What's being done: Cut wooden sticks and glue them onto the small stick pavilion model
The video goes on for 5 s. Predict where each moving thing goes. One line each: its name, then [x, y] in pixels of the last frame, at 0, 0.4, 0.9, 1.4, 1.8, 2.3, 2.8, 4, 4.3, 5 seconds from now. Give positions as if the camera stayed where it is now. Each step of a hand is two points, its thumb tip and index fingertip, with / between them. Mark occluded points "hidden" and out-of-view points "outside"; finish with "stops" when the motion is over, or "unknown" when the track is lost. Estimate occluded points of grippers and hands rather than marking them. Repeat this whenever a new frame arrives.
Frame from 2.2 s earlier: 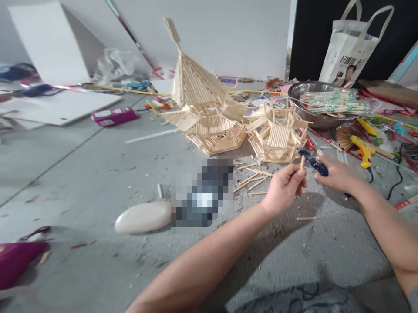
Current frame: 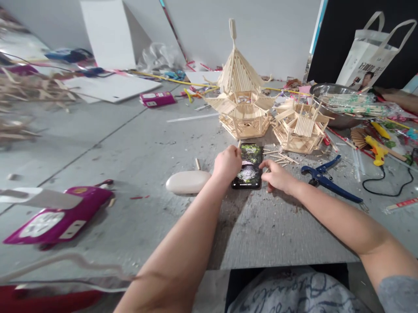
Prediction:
short wooden stick: [239, 145] hidden hidden hidden [278, 152] [321, 166] [319, 164] [310, 131] stops
left hand: [239, 151]/[241, 156] [231, 142]/[234, 146] [236, 143]/[240, 147] [235, 143]/[239, 147] [276, 160]/[277, 165] [323, 171]/[324, 179] [319, 170]/[317, 177] [313, 135]/[310, 144] [313, 135]/[309, 145] [313, 138]/[310, 145]
right hand: [262, 179]/[260, 170] [242, 217]/[253, 212] [230, 219]/[246, 212] [230, 218]/[245, 212] [277, 191]/[288, 199] [324, 163]/[323, 162] [325, 159]/[320, 160] [311, 127]/[314, 124] [309, 129]/[311, 128] [310, 128]/[312, 129]

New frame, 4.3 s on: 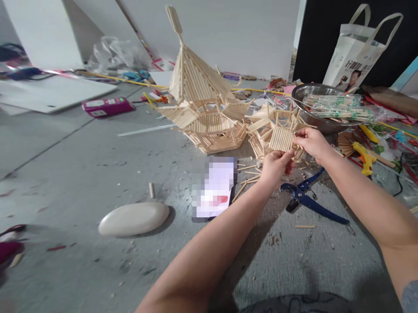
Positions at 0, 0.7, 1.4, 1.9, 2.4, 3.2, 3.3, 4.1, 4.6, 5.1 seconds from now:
short wooden stick: [291, 143] [291, 144] [292, 144] [291, 152] [298, 154] stops
yellow hot glue gun: [365, 157] [365, 157] [365, 157] [366, 157] [366, 156] [379, 135] [367, 140] [347, 155] stops
left hand: [295, 149]/[292, 159] [295, 152]/[293, 160] [296, 155]/[294, 156] [294, 155]/[290, 163] [300, 164]/[296, 170] [299, 162]/[297, 168] stops
right hand: [291, 140]/[294, 138] [292, 139]/[295, 139] [292, 140]/[296, 140] [333, 134]/[333, 133] [359, 164]/[365, 164] [364, 147]/[364, 142] [356, 153]/[354, 143] [336, 165]/[338, 171] stops

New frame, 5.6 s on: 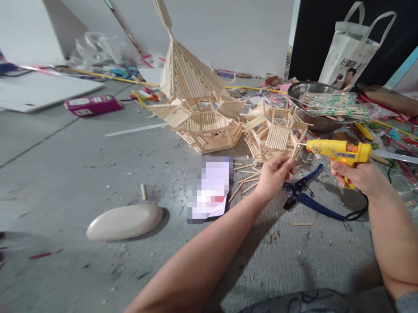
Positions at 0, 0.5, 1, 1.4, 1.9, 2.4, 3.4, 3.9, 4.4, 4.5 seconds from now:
short wooden stick: [295, 151] [281, 146] [281, 145] [281, 146] [282, 145] [281, 146] [290, 149] [289, 145] stops
yellow hot glue gun: [342, 153] [335, 149] [319, 150] [319, 150] [318, 150] hidden hidden [354, 154] [357, 155] [357, 155]
left hand: [296, 159]/[294, 166] [283, 153]/[283, 161] [283, 154]/[282, 162] [283, 154]/[282, 162] [282, 153]/[282, 162] [283, 153]/[282, 161] [293, 155]/[290, 162] [292, 150]/[289, 159] stops
right hand: [329, 164]/[333, 171] [326, 158]/[324, 162] [310, 161]/[317, 167] [309, 161]/[316, 167] [308, 162]/[312, 165] unknown

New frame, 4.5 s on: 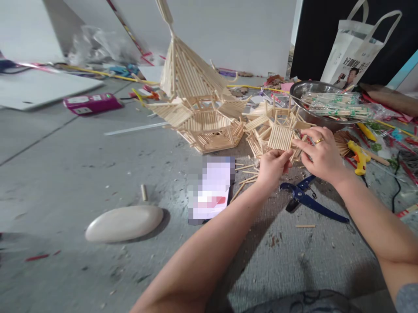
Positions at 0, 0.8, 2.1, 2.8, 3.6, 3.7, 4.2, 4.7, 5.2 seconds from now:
left hand: [293, 149]/[288, 161] [293, 147]/[288, 162] [292, 149]/[289, 159] [296, 162]/[293, 166] [256, 182]/[256, 180] [256, 183]/[255, 184] [259, 181]/[256, 184] [256, 184]/[257, 186] [258, 190]/[260, 189]
right hand: [304, 151]/[293, 143] [301, 155]/[288, 142] [301, 154]/[289, 141] [308, 154]/[300, 137] [305, 198]/[307, 193] [307, 200]/[308, 197] [312, 195]/[312, 191] [323, 178]/[323, 181] [324, 164]/[321, 160]

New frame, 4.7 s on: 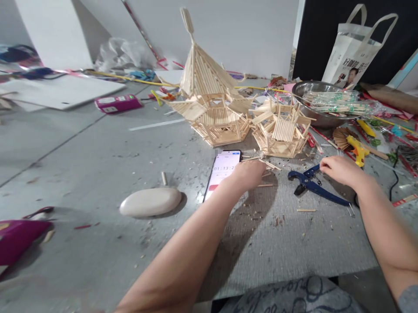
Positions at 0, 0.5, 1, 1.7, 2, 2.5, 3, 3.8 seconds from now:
left hand: [260, 174]/[261, 177] [262, 179]/[264, 179] [255, 168]/[256, 168] [272, 173]/[273, 175] [272, 172]/[274, 172] [279, 177]/[278, 170] [283, 178]/[281, 172] [311, 184]/[309, 191]
right hand: [322, 169]/[323, 173] [324, 157]/[321, 154] [315, 157]/[312, 159] [327, 155]/[325, 154] [315, 162]/[312, 156] [318, 151]/[317, 150] unknown

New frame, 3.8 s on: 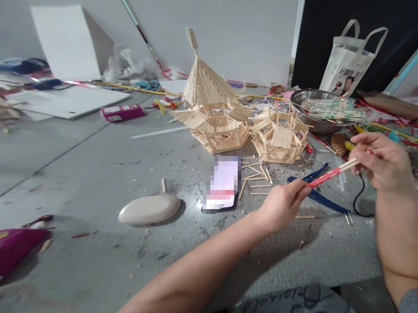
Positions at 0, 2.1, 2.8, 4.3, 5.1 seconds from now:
red chopstick wrapper: [323, 179] [302, 175] [311, 162] hidden hidden
wooden chopstick: [340, 170] [308, 170] [290, 171] [298, 151] [296, 166]
wooden chopstick: [342, 171] [314, 170] [345, 165] [337, 165] [337, 165]
left hand: [309, 190]/[308, 198] [297, 181]/[298, 189] [288, 175]/[293, 171] [295, 177]/[298, 186] [298, 181]/[299, 190]
right hand: [355, 155]/[351, 147] [318, 177]/[312, 168] [318, 160]/[319, 163] [310, 155]/[305, 149] [293, 152]/[290, 158]

